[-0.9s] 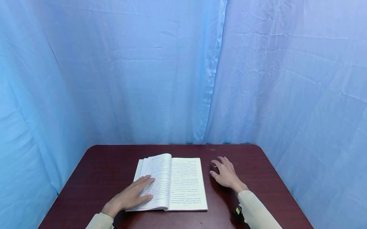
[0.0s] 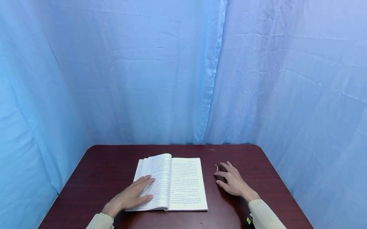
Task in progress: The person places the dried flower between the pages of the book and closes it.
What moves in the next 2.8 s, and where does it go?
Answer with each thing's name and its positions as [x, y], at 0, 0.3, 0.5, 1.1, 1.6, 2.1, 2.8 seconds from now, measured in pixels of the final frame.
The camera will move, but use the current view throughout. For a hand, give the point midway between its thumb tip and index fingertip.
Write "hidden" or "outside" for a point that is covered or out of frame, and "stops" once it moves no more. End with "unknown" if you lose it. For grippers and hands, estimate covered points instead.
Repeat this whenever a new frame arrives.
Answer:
small dried flower sprig: [217, 169] [218, 169] [218, 169] [219, 170] [218, 172] [206, 171] [183, 175]
right hand: [219, 176] [226, 176] [225, 175] [226, 174] [228, 174] [217, 173] [194, 179]

